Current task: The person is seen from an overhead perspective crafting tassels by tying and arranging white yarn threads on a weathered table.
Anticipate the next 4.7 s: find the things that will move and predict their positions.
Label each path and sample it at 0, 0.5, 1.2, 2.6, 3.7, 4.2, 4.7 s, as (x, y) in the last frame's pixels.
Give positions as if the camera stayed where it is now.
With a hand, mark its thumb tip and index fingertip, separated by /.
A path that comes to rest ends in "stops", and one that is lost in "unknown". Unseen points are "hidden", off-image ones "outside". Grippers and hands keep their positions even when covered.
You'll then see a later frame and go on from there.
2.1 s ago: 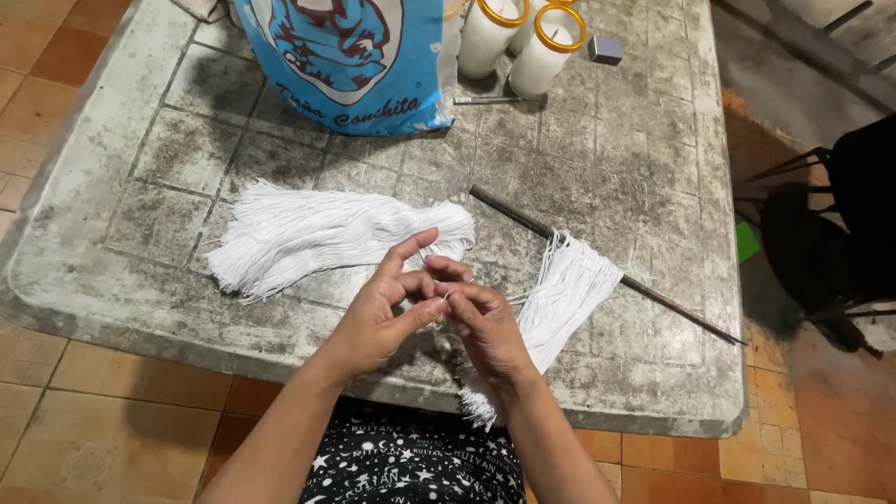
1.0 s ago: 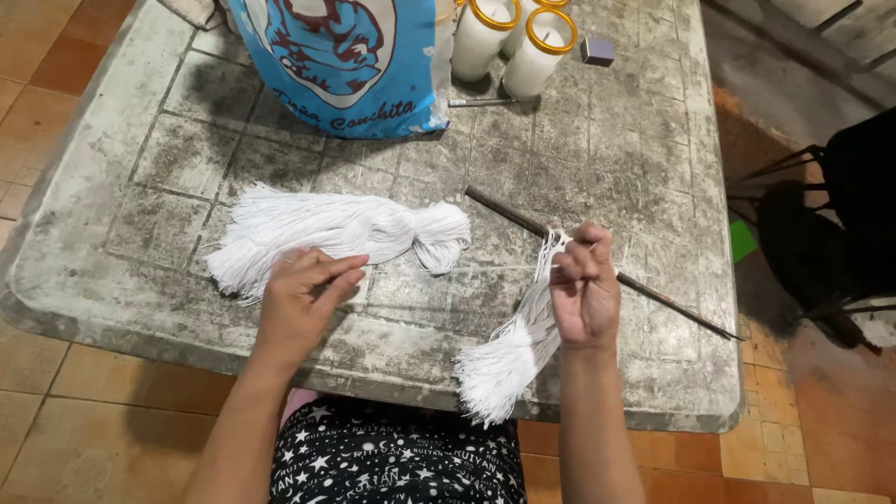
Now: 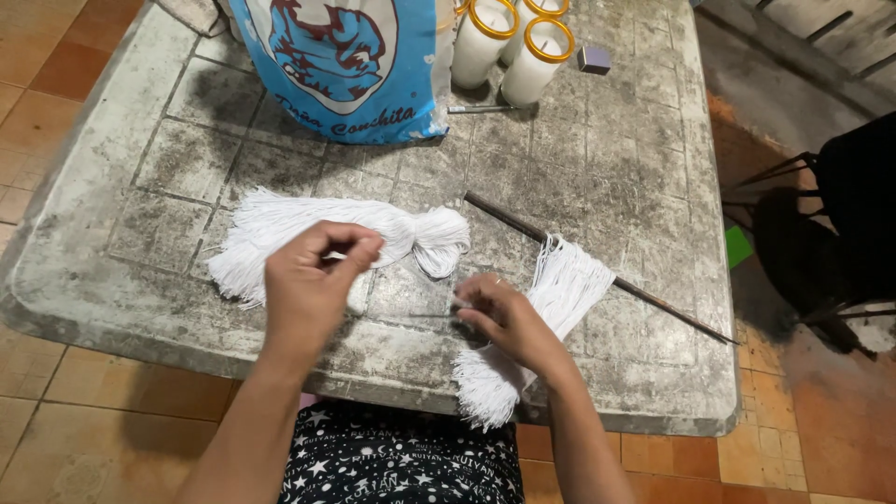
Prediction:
white yarn strand: (417, 277) (417, 274) (413, 324) (481, 296) (457, 299) (465, 296) (452, 311)
left hand: (378, 243)/(372, 238) (409, 273)/(409, 266) (453, 307)/(451, 294) (480, 308)/(478, 300) (447, 290)/(444, 290) (472, 311)/(459, 277) (445, 282)/(441, 292)
right hand: (455, 320)/(458, 304) (414, 289)/(426, 260) (457, 315)/(457, 313) (489, 289)/(479, 298) (474, 294)/(472, 308) (469, 297)/(468, 307) (473, 302)/(465, 309)

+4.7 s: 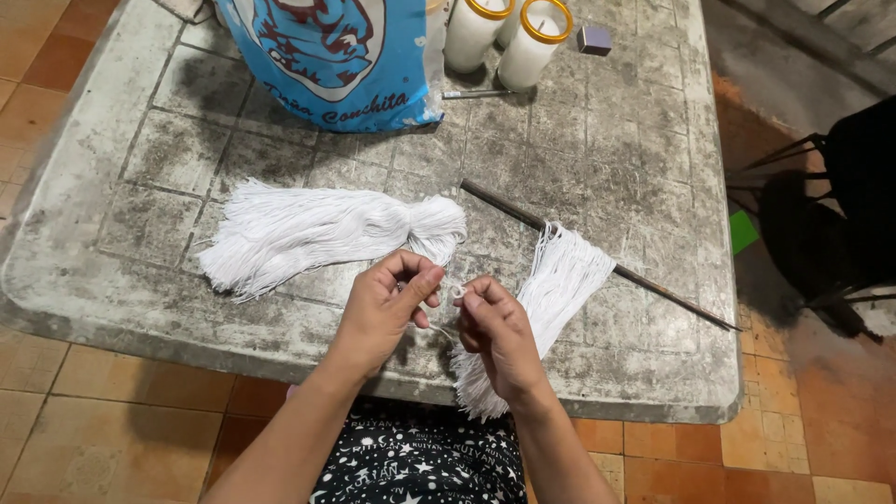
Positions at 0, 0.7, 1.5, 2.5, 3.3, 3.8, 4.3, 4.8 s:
white yarn strand: (448, 302) (447, 294) (441, 291) (443, 301) (468, 284) (460, 287) (447, 290) (452, 290)
left hand: (440, 273)/(437, 283) (435, 279)/(438, 292) (439, 294)/(446, 269) (441, 275)/(430, 257) (473, 307)/(465, 291) (443, 287)/(451, 282) (457, 299)/(461, 287) (449, 298)/(445, 297)
right hand: (470, 293)/(462, 299) (467, 293)/(460, 296) (441, 296)/(441, 281) (462, 289)/(443, 312) (497, 271)/(475, 268) (485, 282)/(472, 263) (474, 285)/(440, 273) (471, 289)/(465, 303)

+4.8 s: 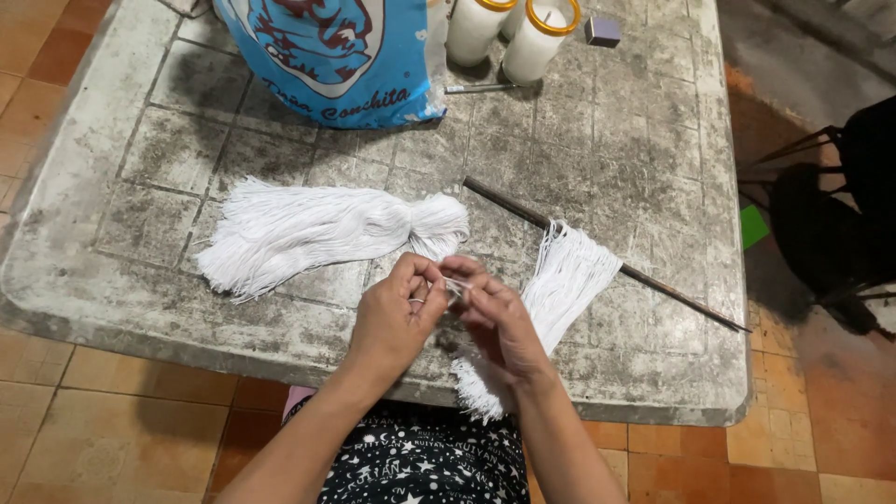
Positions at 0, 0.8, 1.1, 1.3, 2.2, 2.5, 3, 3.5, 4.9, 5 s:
white yarn strand: (451, 286) (459, 300) (464, 297) (432, 306) (418, 301) (596, 416) (500, 244) (545, 244) hidden hidden
white yarn strand: hidden hidden hidden hidden (431, 266) (481, 352) (473, 284) (446, 282) (404, 275) (406, 277)
left hand: (448, 294)/(443, 293) (451, 319)/(455, 309) (425, 327)/(425, 302) (408, 269)/(413, 257) (393, 248)/(410, 235) (391, 248)/(407, 225) (462, 301)/(489, 276) (355, 316)/(374, 302) (353, 270)/(359, 266) (379, 282)/(377, 277)
right hand: (470, 285)/(464, 299) (479, 263)/(475, 274) (524, 246)/(521, 241) (442, 261)/(445, 250) (434, 290)/(440, 288) (544, 379)/(535, 405) (461, 267)/(471, 253) (526, 254)/(534, 245) (398, 292)/(402, 290) (404, 289)/(408, 291)

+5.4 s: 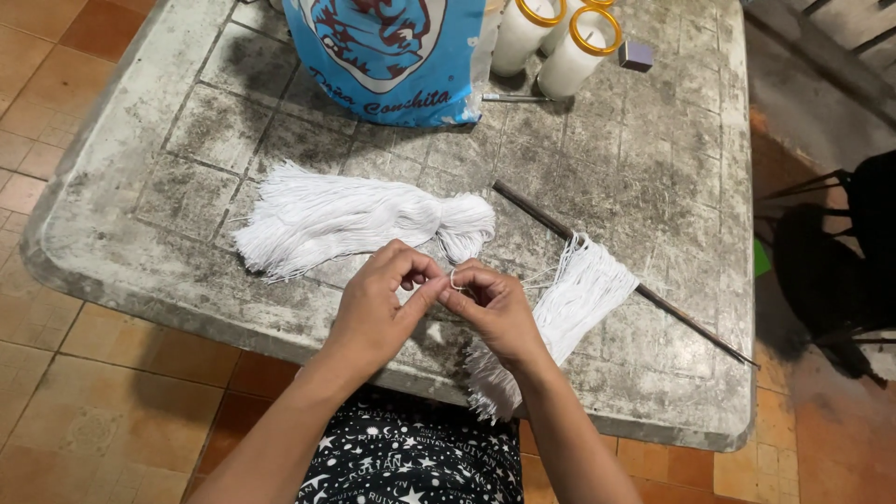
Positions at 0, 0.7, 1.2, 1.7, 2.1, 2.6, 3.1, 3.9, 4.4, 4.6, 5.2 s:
white yarn strand: (451, 281) (445, 278) (448, 299) (446, 294) (485, 251) (480, 251) (478, 260) (467, 296) (463, 295) (531, 287) (515, 298)
left hand: (445, 283)/(436, 282) (417, 283)/(433, 269) (433, 283)/(442, 311) (434, 281)/(437, 316) (365, 265)/(376, 281) (339, 236)/(341, 234) (348, 222)/(336, 212) (460, 317)/(463, 324) (497, 305)/(491, 299) (521, 354)/(505, 346) (514, 295)/(529, 274)
right hand: (434, 296)/(440, 296) (437, 290)/(441, 286) (440, 285)/(441, 284) (440, 281)/(441, 285) (563, 241)/(569, 246) (573, 251)/(578, 259) (638, 262)/(637, 271) (462, 291)/(459, 283) (496, 304)/(503, 296) (519, 285)/(524, 284) (518, 303)/(516, 302)

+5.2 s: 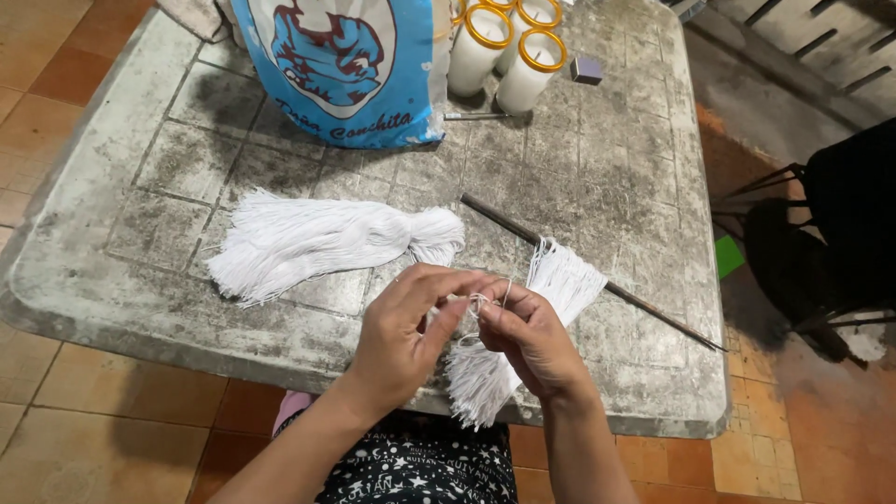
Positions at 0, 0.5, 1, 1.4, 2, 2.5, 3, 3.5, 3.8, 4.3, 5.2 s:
white yarn strand: (476, 301) (465, 305) (455, 304) (450, 308) (459, 307) (468, 311) (466, 321) (479, 312) (489, 323) (438, 326) (516, 257)
left hand: (469, 296)/(482, 275) (449, 303)/(451, 302) (436, 286)/(424, 275) (431, 288)/(423, 271) (452, 300)/(449, 276) (462, 330)/(454, 319) (462, 295)/(474, 293) (439, 338)/(444, 359) (400, 362)/(390, 386) (417, 253)/(426, 247) (454, 313)/(481, 294)
right hand: (482, 307)/(481, 307) (476, 293)/(468, 305) (469, 305)/(465, 307) (471, 300)/(469, 300) (453, 314)/(458, 310) (471, 303)/(472, 298) (498, 300)/(476, 310) (522, 272)/(495, 259) (580, 253)/(573, 263) (431, 265)/(440, 258) (481, 275)/(482, 250)

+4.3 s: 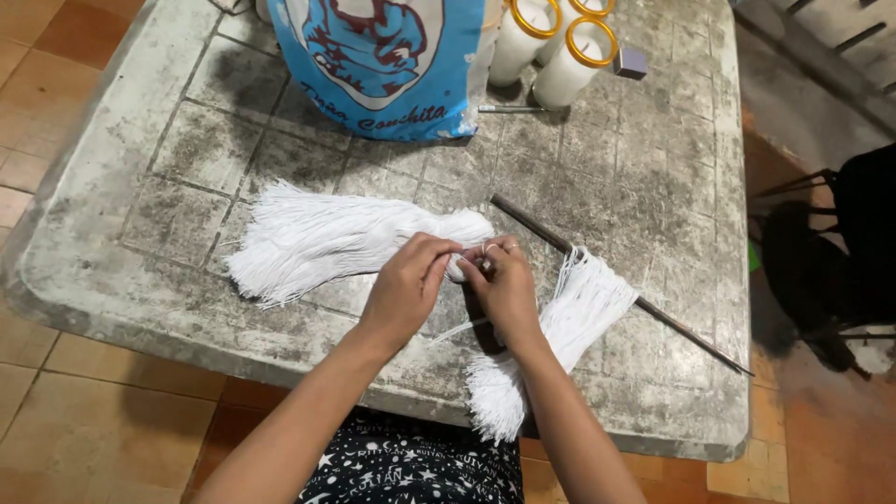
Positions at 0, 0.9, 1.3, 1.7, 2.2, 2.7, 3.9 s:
white yarn strand: (462, 329) (559, 270) (590, 263) hidden hidden hidden hidden
white yarn strand: hidden (514, 315) (473, 318) (418, 331) (407, 327) (408, 330) (383, 328)
left hand: (449, 256)/(458, 250) (489, 326)/(516, 306) (359, 337)/(377, 315) (380, 345)/(378, 339) (388, 336)/(379, 332) (387, 338)/(378, 337) (344, 332)/(338, 334)
right hand: (458, 265)/(467, 257) (519, 287)/(521, 260) (579, 266)/(582, 253) (448, 330)/(453, 308) (425, 340)/(428, 323) (427, 341)/(432, 327) (422, 334)/(441, 332)

